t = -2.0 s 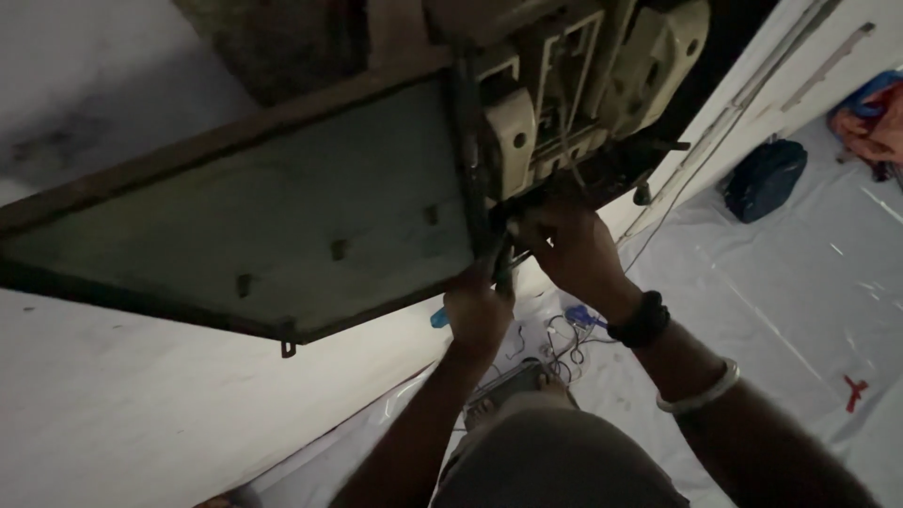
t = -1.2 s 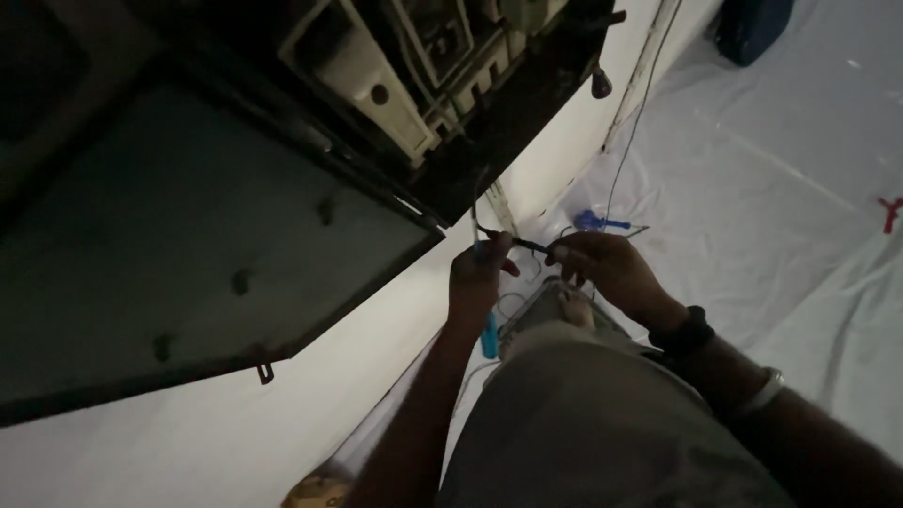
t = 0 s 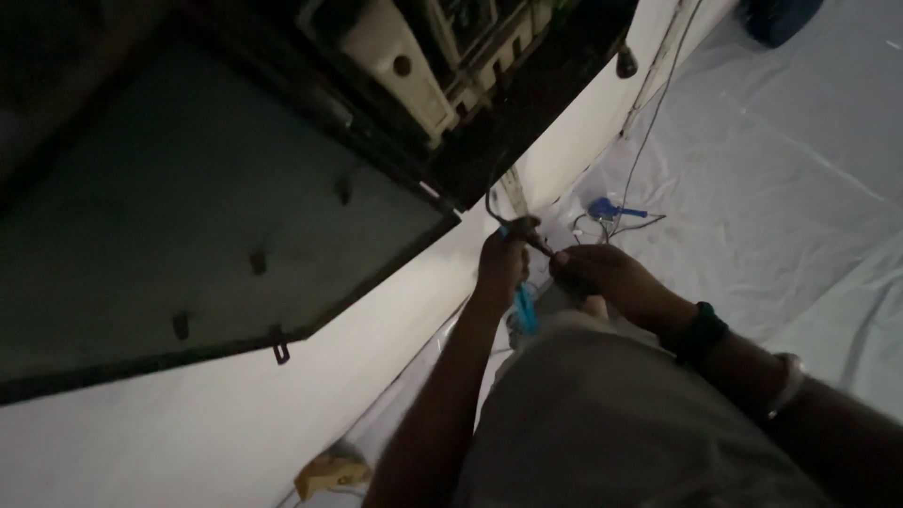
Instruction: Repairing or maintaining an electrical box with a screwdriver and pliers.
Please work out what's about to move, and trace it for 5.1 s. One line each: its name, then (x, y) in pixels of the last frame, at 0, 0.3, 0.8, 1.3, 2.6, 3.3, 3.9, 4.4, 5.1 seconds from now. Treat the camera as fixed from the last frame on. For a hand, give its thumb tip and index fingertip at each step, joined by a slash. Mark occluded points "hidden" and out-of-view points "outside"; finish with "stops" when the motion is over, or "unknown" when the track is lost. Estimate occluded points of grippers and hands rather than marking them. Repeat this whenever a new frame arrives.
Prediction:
blue-handled screwdriver: (522, 298) (502, 313) (513, 319) (536, 318) (516, 338) (520, 324) (524, 325) (517, 327) (485, 280)
dark insulated wire: (525, 236) (518, 238) (507, 237) (497, 218) (508, 232) (507, 238) (505, 232) stops
strip of black electrical tape: (540, 247) (533, 249) (511, 234) (491, 235) (508, 228) (479, 232) (502, 244) (473, 251) (505, 245)
left hand: (520, 226)/(536, 229) (511, 231)/(521, 233) (514, 241)/(537, 265) (532, 276)/(537, 256) (520, 264)/(524, 267) (513, 255)/(533, 272) (527, 267)/(526, 268) (508, 271)/(519, 270) (509, 272)/(523, 286)
right hand: (571, 265)/(558, 263) (564, 265)/(550, 269) (516, 226)/(506, 229) (502, 241)/(495, 230) (521, 230)/(511, 224) (515, 239)/(485, 211) (517, 282)/(512, 269) (499, 253)/(482, 241) (519, 252)/(508, 247)

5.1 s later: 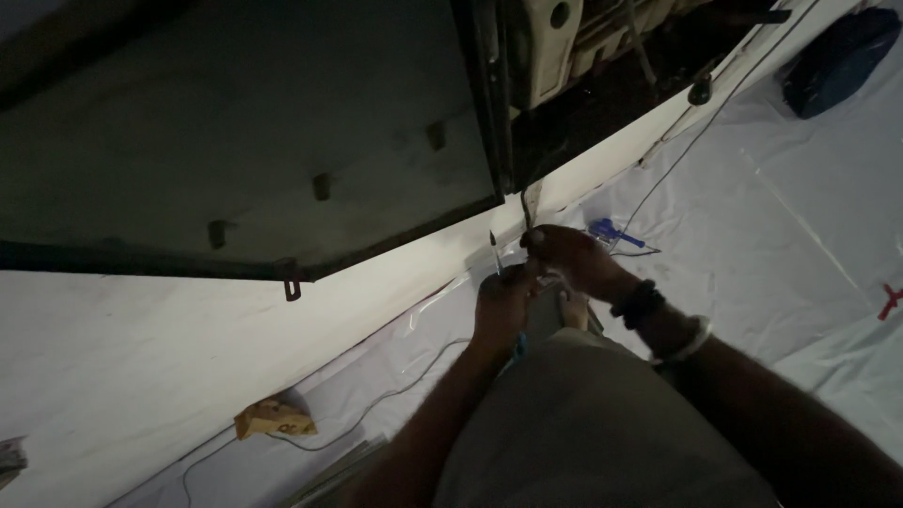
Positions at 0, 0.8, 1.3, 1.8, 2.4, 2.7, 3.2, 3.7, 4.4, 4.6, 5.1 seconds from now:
blue-handled screwdriver: (501, 271) (497, 266) (505, 263) (492, 254) (496, 235) (499, 231) (491, 230) (482, 235) (492, 239) (604, 197) (604, 196)
dark insulated wire: (529, 229) (525, 238) (530, 235) (586, 224) (601, 219) (607, 209) (599, 225) (595, 227) (599, 216) (611, 212) (614, 223)
strip of black electrical tape: (529, 243) (527, 247) (529, 247) (622, 250) (639, 213) (616, 245) (618, 268) (649, 217) (627, 241) (626, 241) (624, 253)
left hand: (528, 270)/(536, 288) (524, 266)/(531, 282) (528, 278)/(527, 273) (584, 247)/(596, 212) (591, 231)/(599, 218) (597, 221)/(604, 210) (598, 227)/(596, 221) (591, 232)/(598, 224) (597, 223)/(600, 209) (617, 210)/(603, 213) (616, 219)/(619, 212)
right hand: (541, 253)/(531, 245) (541, 249)/(527, 246) (537, 279)/(534, 265) (635, 276)/(632, 268) (666, 218)/(657, 225) (632, 288)/(626, 283) (620, 327)/(612, 316) (686, 221)/(677, 228) (675, 285)/(657, 281) (637, 271)/(650, 274) (634, 299)/(645, 300)

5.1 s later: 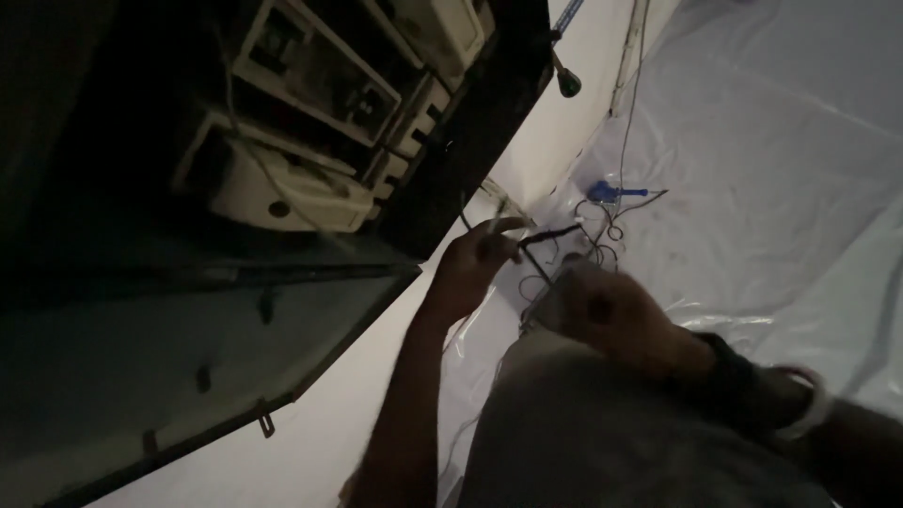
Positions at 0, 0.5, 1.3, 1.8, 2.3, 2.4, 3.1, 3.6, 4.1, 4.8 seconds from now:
blue-handled screwdriver: (494, 226) (509, 234) (516, 222) (493, 219) (498, 229) (502, 227) (441, 266) (482, 237) (479, 259) (476, 251)
dark insulated wire: (516, 244) (515, 246) (517, 235) (516, 233) (510, 246) (515, 246) (497, 249) (510, 250) (522, 240) (517, 243)
strip of black electrical tape: (539, 268) (567, 224) (533, 268) (631, 237) (542, 247) (535, 247) (541, 241) (525, 214) (559, 248) (543, 246)
left hand: (512, 243)/(520, 228) (516, 242)/(507, 222) (517, 233)/(508, 217) (507, 230)/(504, 215) (501, 238)/(497, 222) (501, 239)/(499, 222) (476, 245)/(471, 244) (504, 241)/(503, 243) (505, 234)/(512, 251) (506, 238)/(507, 251)
right hand: (569, 306)/(580, 303) (595, 222)/(608, 219) (565, 314)/(583, 308) (776, 271)/(771, 238) (542, 260)/(525, 250) (545, 251)/(531, 244) (543, 227)/(539, 227) (543, 285)/(550, 278) (607, 277)/(562, 257) (580, 258)/(568, 224)

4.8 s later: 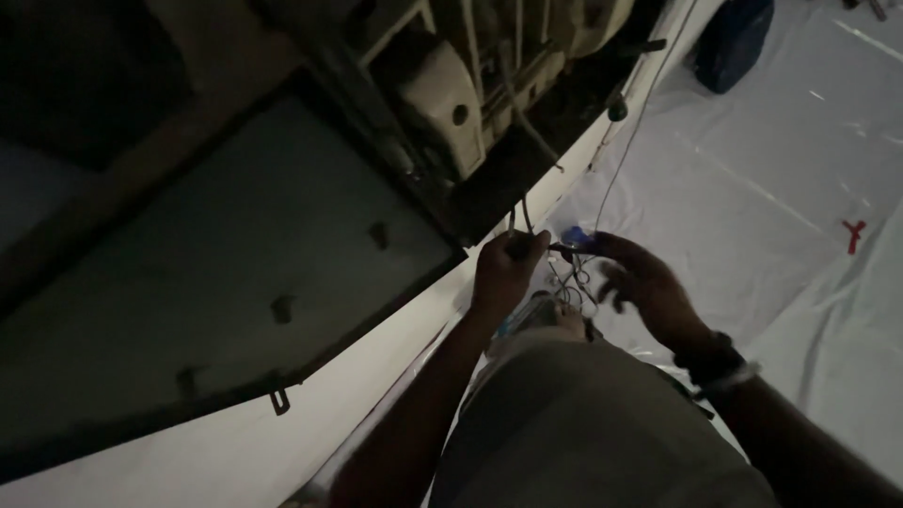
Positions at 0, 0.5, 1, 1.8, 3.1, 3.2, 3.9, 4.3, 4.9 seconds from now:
blue-handled screwdriver: (509, 247) (503, 312) (514, 243) (520, 229) (522, 227) (521, 226) (507, 236) stops
strip of black electrical tape: (571, 255) (566, 247) (569, 278) (581, 222) (631, 196) (636, 234) (619, 292) hidden hidden
left hand: (547, 239)/(537, 254) (547, 241)/(532, 262) (554, 237)/(539, 250) (553, 243)/(536, 253) (550, 238)/(532, 252) (548, 239)/(530, 250) (534, 232)/(527, 255) (526, 240)/(522, 242) (527, 233)/(521, 249)
right hand: (609, 271)/(597, 240) (582, 247)/(566, 236) (581, 293)/(580, 287) (597, 217)/(589, 216) (642, 205)/(640, 201) (646, 245)/(638, 238) (644, 291)/(643, 279) (559, 265)/(558, 253) (577, 230)/(566, 227)

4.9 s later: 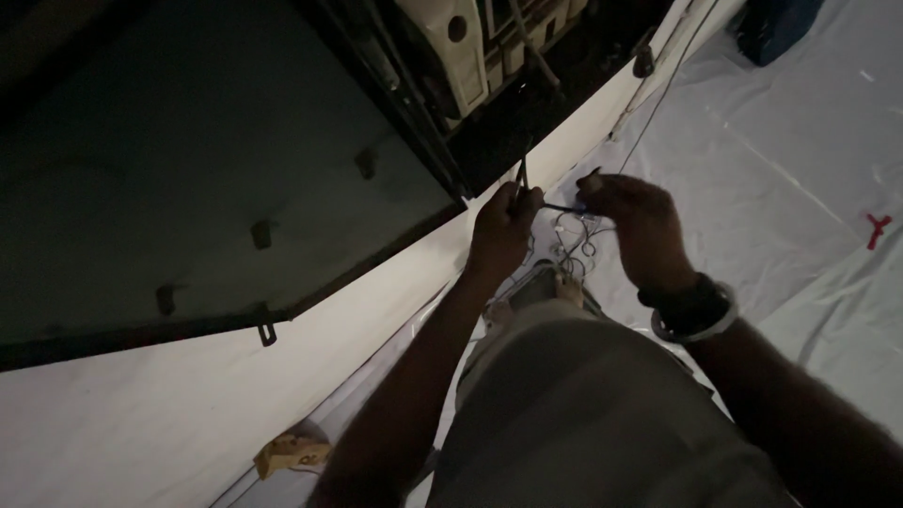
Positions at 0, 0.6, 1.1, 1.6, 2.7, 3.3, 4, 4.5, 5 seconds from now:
blue-handled screwdriver: (518, 198) (494, 283) (482, 244) (482, 239) (457, 316) hidden hidden hidden hidden
dark insulated wire: (545, 205) (519, 207) (494, 203) (503, 197) (524, 203) (524, 210) (538, 216) hidden hidden
red-handled pliers: hidden hidden hidden hidden (686, 380) (686, 380) (669, 418) hidden hidden
short thin wire piece: (590, 178) (547, 202) (530, 194) (509, 184) (556, 212) (546, 209) (581, 217) hidden hidden
left hand: (539, 191)/(530, 209) (511, 203)/(512, 219) (500, 220)/(487, 195) (516, 220)/(501, 198) (476, 331)/(465, 335) (528, 222)/(528, 207) (578, 220)/(570, 220) (619, 275)/(635, 280) (838, 353)/(863, 371)
right hand: (592, 191)/(580, 188) (569, 237)/(546, 226) (517, 218)/(499, 204) (515, 178)/(507, 167) (573, 212)/(562, 208) (652, 310)/(646, 295) (649, 444)/(649, 405) (726, 407)/(725, 391) outside

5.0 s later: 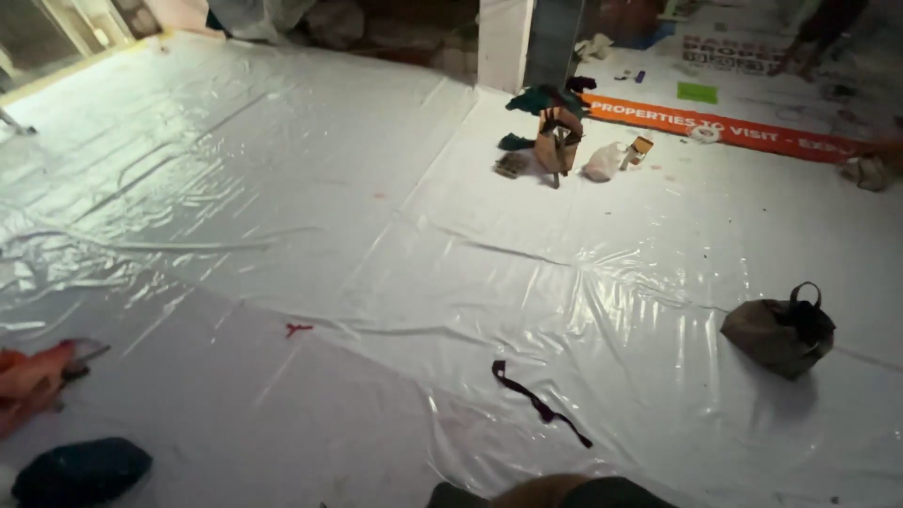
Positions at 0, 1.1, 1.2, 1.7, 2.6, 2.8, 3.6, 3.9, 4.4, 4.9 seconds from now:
left hand: (350, 505)/(357, 481) outside outside outside outside outside outside outside outside outside
right hand: (454, 407)/(440, 397) outside outside outside outside outside outside outside outside outside

